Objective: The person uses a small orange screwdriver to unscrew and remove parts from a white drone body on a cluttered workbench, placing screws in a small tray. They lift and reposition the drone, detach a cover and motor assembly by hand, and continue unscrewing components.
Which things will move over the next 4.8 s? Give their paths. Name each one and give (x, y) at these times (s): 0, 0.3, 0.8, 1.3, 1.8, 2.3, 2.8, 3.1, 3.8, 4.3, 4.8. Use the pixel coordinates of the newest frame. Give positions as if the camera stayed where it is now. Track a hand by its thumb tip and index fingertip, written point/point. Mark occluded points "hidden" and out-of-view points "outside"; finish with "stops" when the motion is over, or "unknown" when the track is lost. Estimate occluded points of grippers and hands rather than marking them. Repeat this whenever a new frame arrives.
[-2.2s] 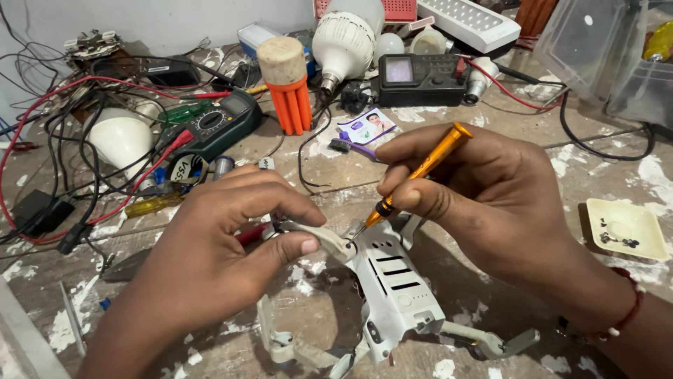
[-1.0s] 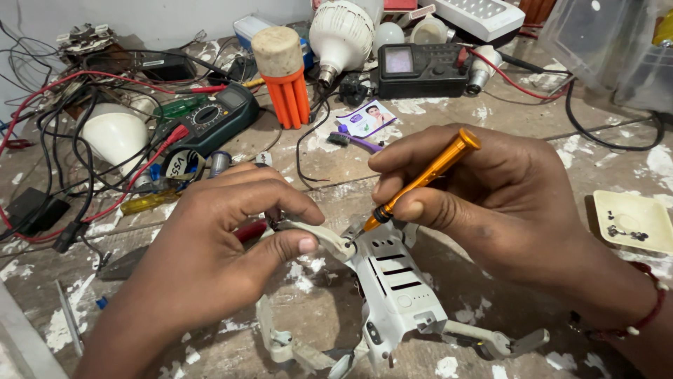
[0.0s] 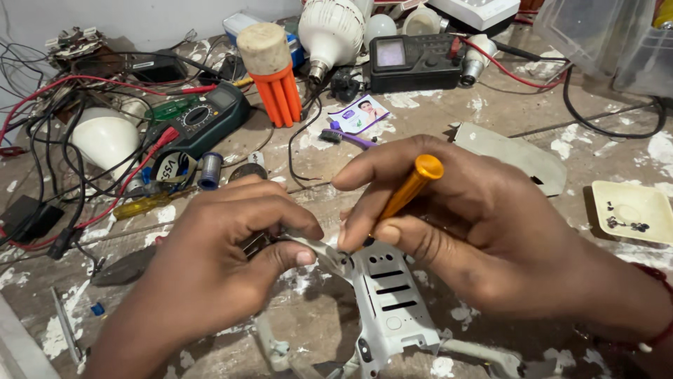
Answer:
small orange screwdriver: (403, 198) (393, 197) (379, 203) (369, 215) (339, 210) (310, 234) (312, 242) (310, 247) (285, 240) (296, 232) (296, 227)
white drone body: (390, 293) (392, 292) (408, 294) (405, 297) (396, 304) (396, 304) (396, 304) (396, 303) (391, 304) stops
left hand: (311, 259)/(315, 235) (318, 258)/(321, 235) (340, 260)/(340, 243) (334, 263)/(337, 247) (311, 230)/(314, 167) (311, 233)/(297, 201) (328, 247)/(290, 224) (334, 250)/(264, 222) (288, 231)/(248, 208) (274, 211)/(236, 191) (283, 216)/(240, 189)
right hand: (387, 235)/(348, 180) (392, 231)/(360, 157) (369, 234)/(340, 128) (363, 243)/(331, 179) (343, 228)/(326, 176) (399, 159)/(402, 149) (406, 194)/(402, 171) (385, 260)/(376, 239) (378, 258)/(371, 245) (373, 258)/(365, 242) (374, 258)/(363, 246)

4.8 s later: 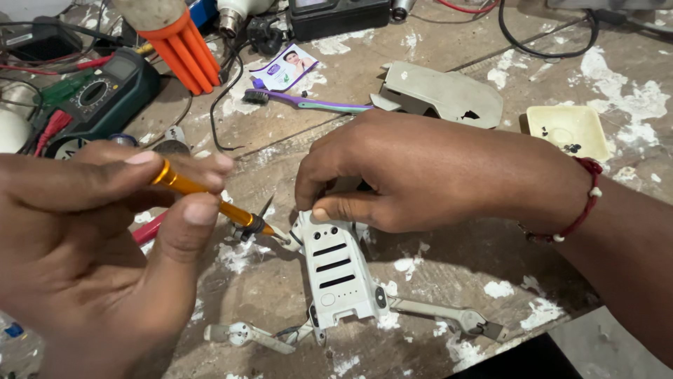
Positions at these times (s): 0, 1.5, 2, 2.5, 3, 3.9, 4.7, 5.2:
small orange screwdriver: (220, 205) (223, 207) (227, 208) (233, 214) (233, 219) (232, 240) (244, 230) (248, 226)
left hand: (203, 196)/(137, 172) (204, 196)/(128, 175) (213, 200)/(140, 181) (222, 213)/(152, 208) (225, 219)/(153, 213) (248, 234)/(179, 229) (266, 234)/(200, 230) (265, 231)/(203, 232)
right hand: (321, 223)/(310, 213) (330, 224)/(315, 211) (330, 226)/(315, 212) (329, 227)/(314, 213) (332, 225)/(321, 213) stops

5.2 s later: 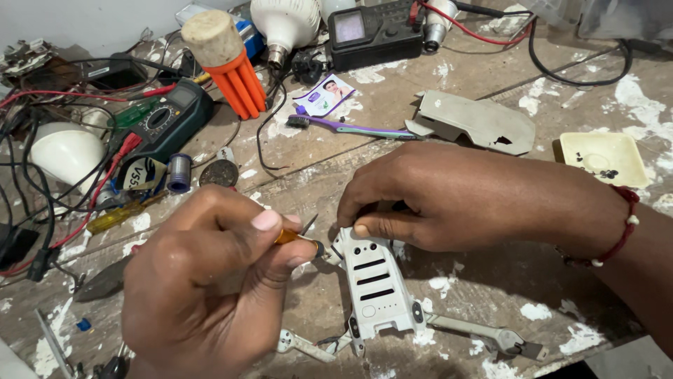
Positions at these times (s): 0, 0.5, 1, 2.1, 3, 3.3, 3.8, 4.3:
small orange screwdriver: (293, 238) (301, 236) (303, 241) (293, 221) (286, 230) (296, 232) stops
left hand: (308, 243)/(256, 242) (293, 228)/(293, 226) (297, 240)/(292, 217) (316, 226)/(252, 211) (311, 227)/(238, 223) (300, 231)/(247, 234) (308, 240)/(256, 237) (308, 233)/(256, 244)

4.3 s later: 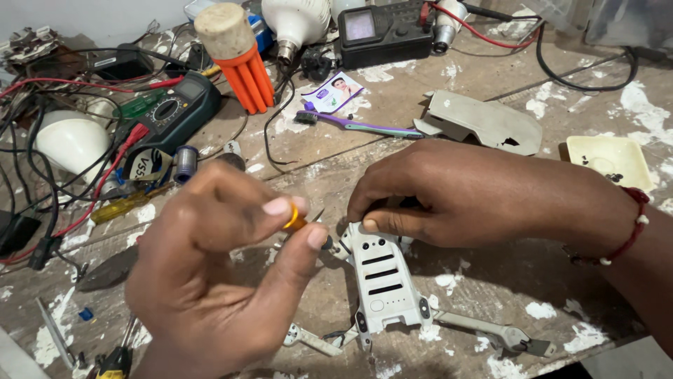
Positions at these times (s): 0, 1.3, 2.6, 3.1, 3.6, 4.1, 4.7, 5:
small orange screwdriver: (305, 228) (312, 216) (293, 224) (281, 214) (306, 256) (310, 253) (252, 193) (278, 199)
left hand: (316, 227)/(266, 236) (308, 229)/(268, 211) (308, 215)/(245, 202) (314, 240)/(316, 200) (319, 273)/(323, 253) (326, 281)/(315, 248) (254, 185)/(280, 166) (284, 195)/(284, 173)

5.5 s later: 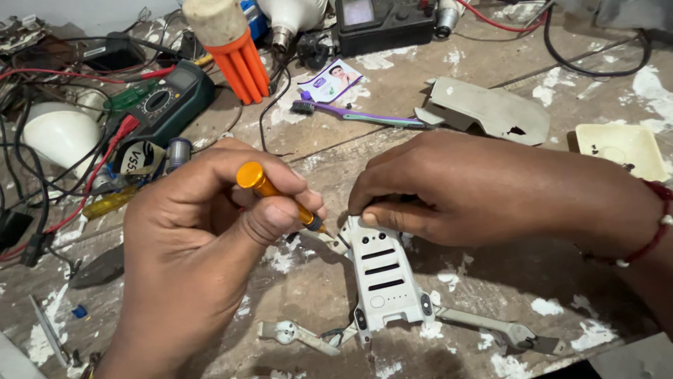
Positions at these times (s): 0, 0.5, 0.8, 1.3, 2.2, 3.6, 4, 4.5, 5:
small orange screwdriver: (286, 204) (289, 206) (287, 205) (289, 215) (292, 210) (293, 221) (297, 213) (300, 215) (303, 226)
left hand: (294, 201)/(291, 186) (296, 204)/(294, 191) (293, 201)/(292, 190) (313, 225)/(295, 202) (297, 200)/(283, 144) (316, 208)/(285, 159) (317, 218)/(301, 149) (325, 221)/(306, 155) (338, 234)/(308, 170)

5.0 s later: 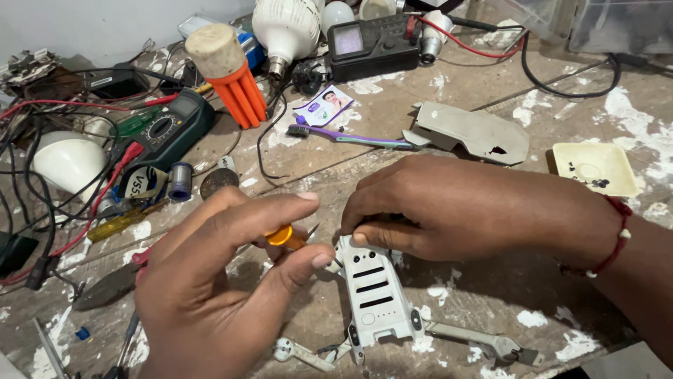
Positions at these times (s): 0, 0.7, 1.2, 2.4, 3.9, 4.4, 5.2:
small orange screwdriver: (298, 245) (293, 239) (286, 243) (293, 237) (310, 192) (355, 93) (346, 107)
left hand: (331, 252)/(302, 192) (324, 245)/(299, 177) (306, 235)/(287, 194) (296, 228)/(279, 187) (295, 217)/(291, 191) (321, 276)/(321, 261) (326, 282)/(314, 262)
right hand: (363, 247)/(354, 237) (361, 250)/(350, 235) (363, 249)/(357, 234) (362, 250)/(357, 233) (348, 225)/(344, 206) (369, 127)/(376, 132) (365, 141)/(369, 144)

